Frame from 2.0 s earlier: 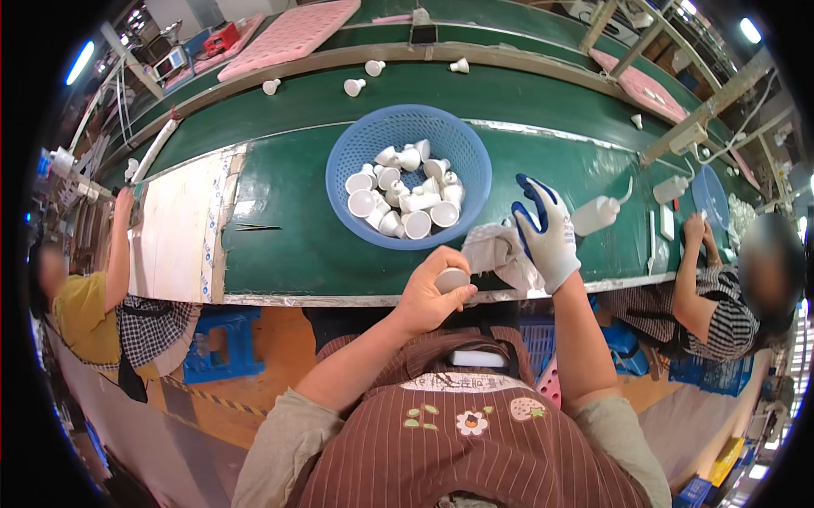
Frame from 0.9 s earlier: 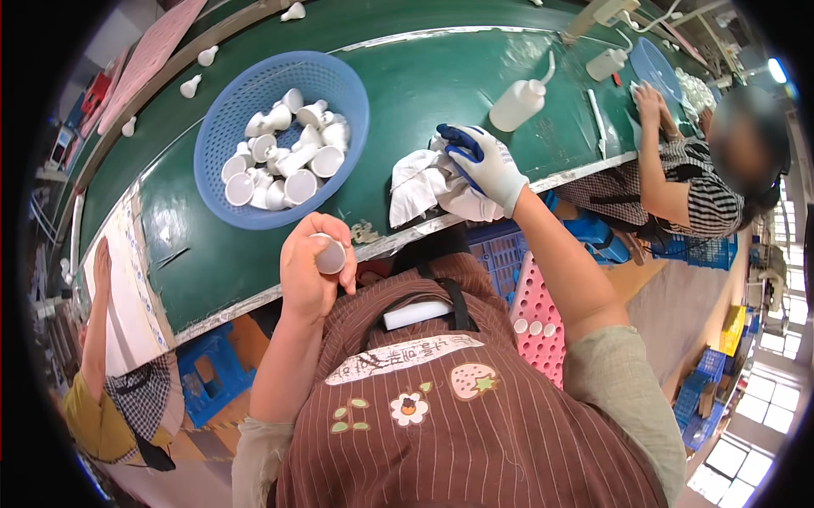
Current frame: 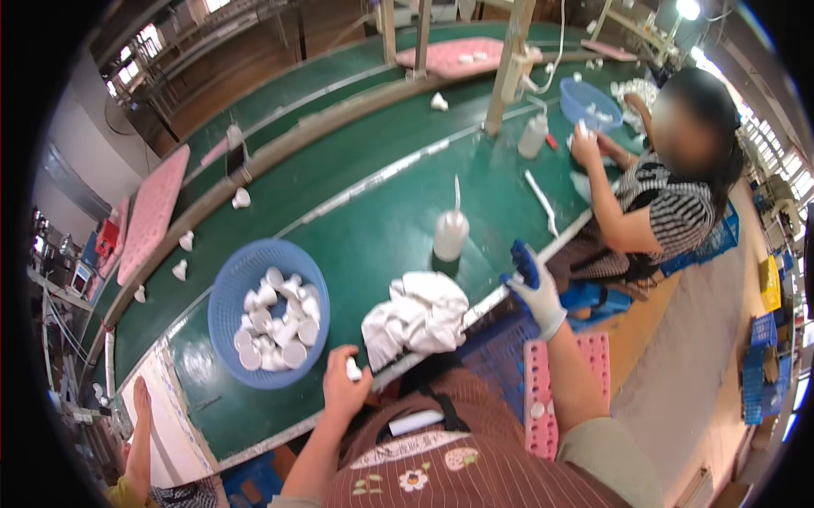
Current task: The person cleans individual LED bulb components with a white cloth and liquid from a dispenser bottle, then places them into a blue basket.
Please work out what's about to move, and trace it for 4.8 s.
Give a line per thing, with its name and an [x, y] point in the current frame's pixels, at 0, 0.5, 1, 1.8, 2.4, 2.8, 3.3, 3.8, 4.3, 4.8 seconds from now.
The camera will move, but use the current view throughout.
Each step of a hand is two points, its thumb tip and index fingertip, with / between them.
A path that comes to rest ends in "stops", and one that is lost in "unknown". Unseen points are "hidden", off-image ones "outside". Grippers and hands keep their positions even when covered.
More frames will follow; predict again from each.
white LED bulb: [352, 370] [331, 393] [307, 401] [284, 363] [269, 333] [291, 343] [291, 339] hidden hidden hidden
translucent dispenser bottle: [450, 235] [451, 233] [453, 237] [409, 281] [363, 333] [348, 348] [347, 345] [413, 213] [413, 226] [413, 226]
small white wipe: [285, 333] [285, 333] [285, 333] [278, 307] [273, 286] [293, 299] [294, 295] [292, 306] [335, 327] [359, 326]
left hand: [365, 370]/[355, 352] [340, 389]/[339, 377] [319, 389]/[318, 382] [304, 330]/[291, 323] [263, 298]/[270, 298] [284, 307]/[291, 309] [283, 303]/[291, 304] [285, 313]/[292, 314] [332, 341]/[327, 336] [374, 368]/[366, 369]
right hand: [503, 281]/[519, 243] [434, 246]/[467, 213] [441, 253]/[460, 225] [408, 293]/[416, 258] [373, 353]/[367, 306] [352, 361]/[344, 323] [350, 357]/[342, 322] [408, 226]/[414, 194] [406, 299]/[391, 267] [387, 363]/[350, 340]

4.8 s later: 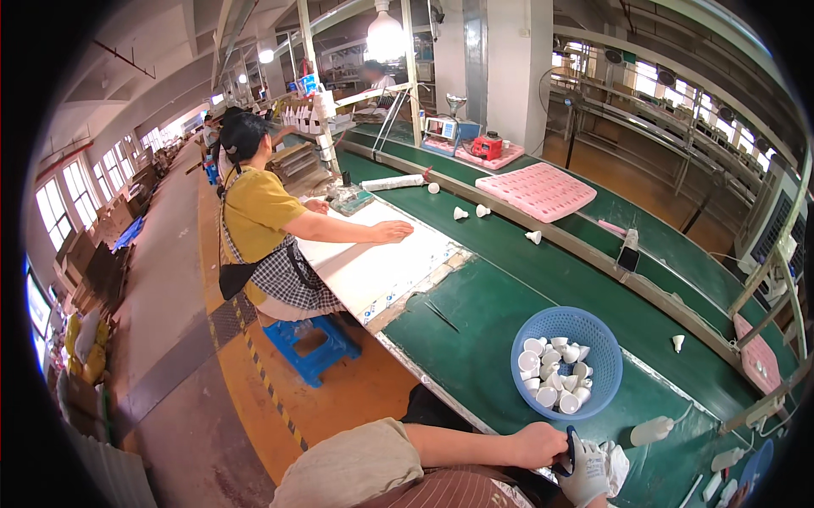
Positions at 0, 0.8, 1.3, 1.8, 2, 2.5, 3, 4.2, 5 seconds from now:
white LED bulb: hidden hidden [522, 434] [528, 445] [531, 441] [541, 441] [536, 439] [537, 423] [532, 422]
small white wipe: [586, 435] [580, 452] [574, 440] [553, 443] [545, 434] [565, 435] [569, 431] [557, 427] [559, 434]
left hand: [555, 459]/[552, 454] [529, 460]/[556, 436] [510, 444]/[526, 420] [516, 455]/[526, 433] [527, 451]/[532, 434] [534, 429]/[538, 448] [536, 426]/[543, 451] [525, 415]/[540, 431] [520, 410]/[533, 430]
right hand: [563, 466]/[573, 433] [578, 461]/[601, 443] [570, 454]/[582, 440] [555, 462]/[562, 442] [546, 461]/[545, 443] [566, 456]/[568, 440] [566, 453]/[582, 432] [559, 451]/[562, 432] [562, 454]/[566, 435]

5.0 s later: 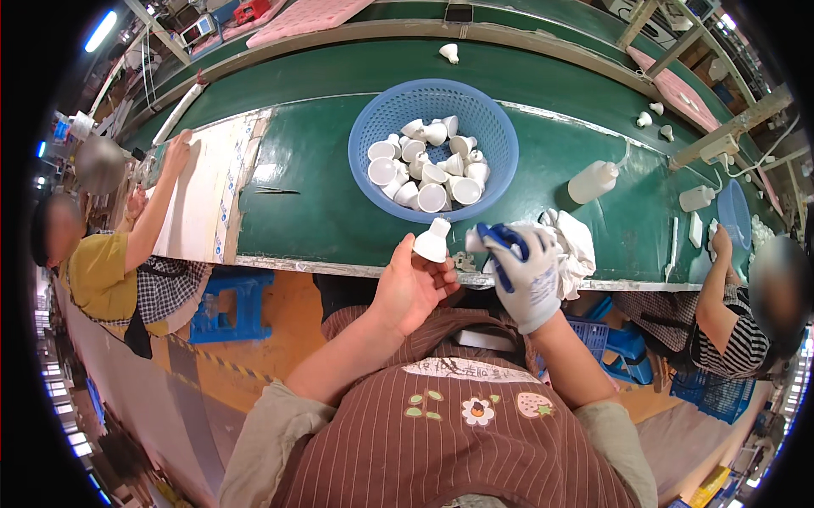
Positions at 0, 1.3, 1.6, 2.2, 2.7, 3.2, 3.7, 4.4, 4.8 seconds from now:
white LED bulb: [434, 240] [433, 244] [430, 241] [428, 241] [428, 244] [449, 257] [443, 260] [437, 252] [437, 252]
small white wipe: [474, 239] [444, 253] [440, 255] [434, 258] [452, 249] [451, 252] [452, 246] stops
left hand: [409, 236]/[441, 249] [422, 246]/[449, 249] [416, 240]/[441, 247] [412, 238]/[437, 247] [412, 240]/[440, 246] [440, 242]/[460, 274] [444, 280]/[420, 250] [435, 271]/[430, 238] [436, 271]/[430, 241]
right hand: [497, 260]/[483, 236] [457, 277]/[448, 254] [460, 275]/[452, 253] [456, 280]/[446, 254] [473, 261]/[460, 242] [472, 266]/[461, 244] [466, 262]/[464, 239] [461, 266]/[458, 244] [459, 262]/[457, 244]

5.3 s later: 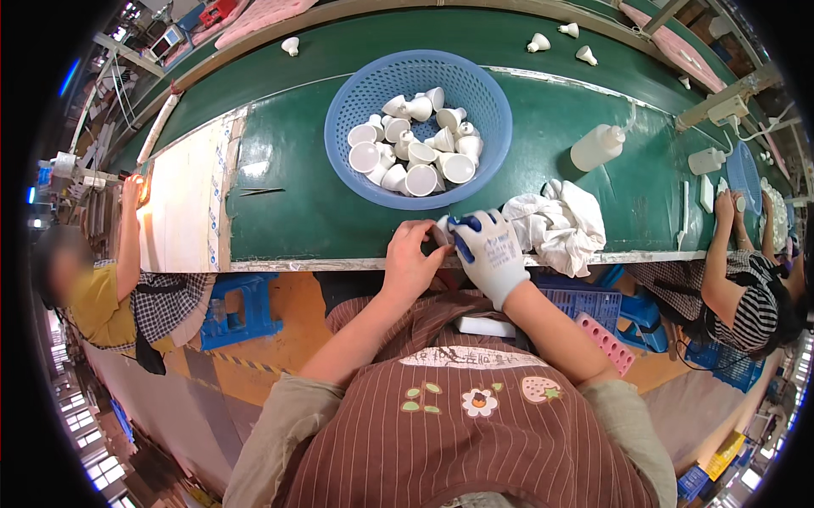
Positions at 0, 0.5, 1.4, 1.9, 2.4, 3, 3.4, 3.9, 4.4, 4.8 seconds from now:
white LED bulb: [441, 232] [441, 233] [454, 240] [428, 242] [431, 232] [450, 244] [433, 245] [464, 243] [499, 240] [483, 238]
large white cloth: [556, 226] [556, 226] [556, 226] [556, 226] [556, 226] [556, 226] [556, 226] [487, 262] [530, 225] [481, 252]
small white wipe: [445, 224] [446, 225] [513, 217] [424, 233] [427, 216] [500, 179] [418, 154] stops
left hand: [447, 251]/[432, 224] [447, 251]/[433, 223] [451, 262]/[439, 226] [434, 258]/[429, 231] [434, 251]/[434, 226] [447, 265]/[436, 230] [430, 271]/[418, 228] [495, 274]/[491, 233] [495, 267]/[495, 223] [472, 265]/[483, 231]
right hand: [459, 245]/[456, 230] [460, 249]/[456, 230] [530, 241]/[528, 218] [447, 245]/[449, 233] [449, 234]/[453, 225] [510, 207]/[512, 180] [532, 162]/[548, 127] [523, 251]/[529, 212] [545, 208]/[528, 196] [516, 249]/[520, 217]

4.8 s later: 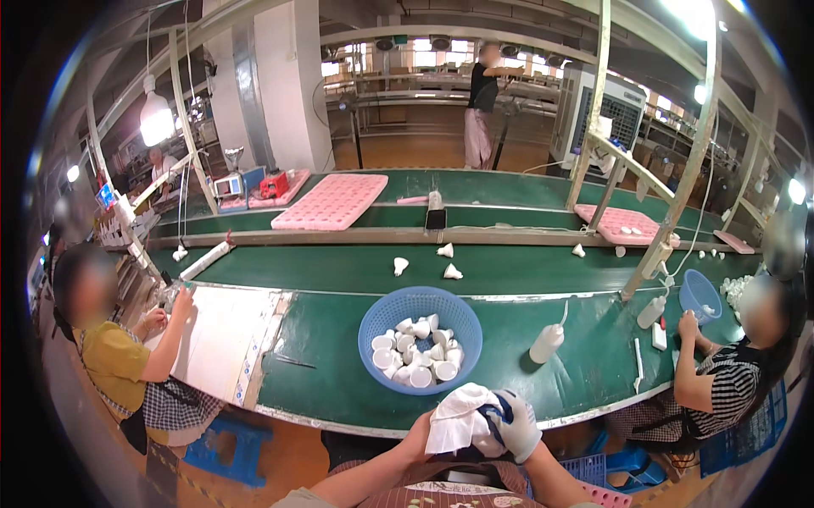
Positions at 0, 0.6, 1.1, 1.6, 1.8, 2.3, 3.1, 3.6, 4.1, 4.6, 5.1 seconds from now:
white LED bulb: [464, 406] [449, 407] [439, 416] [430, 425] [430, 430] [437, 439] [448, 431] [383, 343] [374, 320] [355, 342] [355, 358]
large white cloth: [463, 419] [505, 407] [436, 420] [468, 385] [466, 384] [422, 406] [493, 388] [504, 391] stops
left hand: [457, 425]/[464, 406] [444, 413]/[456, 398] [449, 419]/[458, 407] [434, 434]/[437, 406] [421, 433]/[438, 419] [451, 453]/[452, 437] [472, 444]/[460, 435] [405, 354]/[396, 346] [377, 319]/[381, 314] [348, 339]/[356, 335] [351, 348]/[355, 345]
right hand: [487, 413]/[488, 392] [524, 400]/[524, 387] [455, 427]/[458, 399] [481, 393]/[485, 373] [478, 392]/[482, 373] [438, 416]/[442, 391] [513, 388]/[520, 367] [527, 395]/[535, 377] stops

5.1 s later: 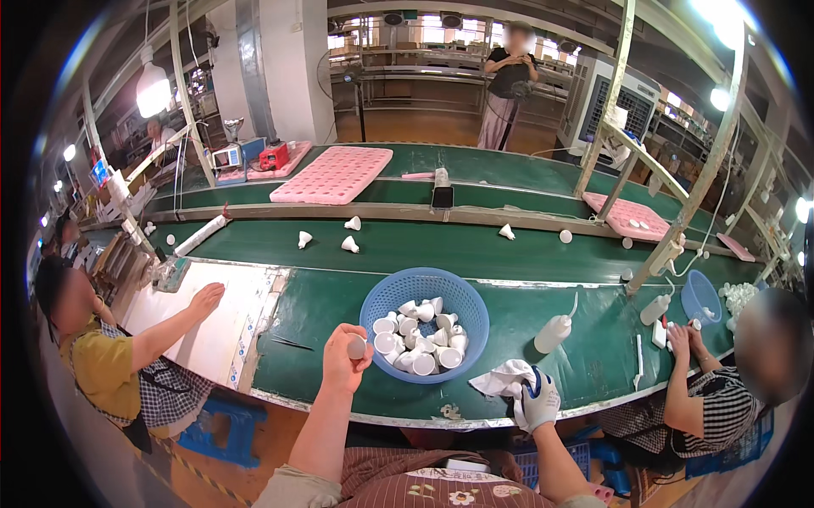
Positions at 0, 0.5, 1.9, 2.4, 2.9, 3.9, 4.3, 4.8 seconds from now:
white LED bulb: [355, 347] [355, 348] [346, 254] [346, 254] [346, 254] [346, 254] [346, 254] hidden
left hand: [350, 335]/[355, 332] [344, 335]/[356, 335] [315, 380]/[317, 375] [320, 408]/[325, 405] [331, 366]/[335, 363] [335, 366]/[338, 362] [399, 356]/[400, 343] [390, 343]/[393, 336]

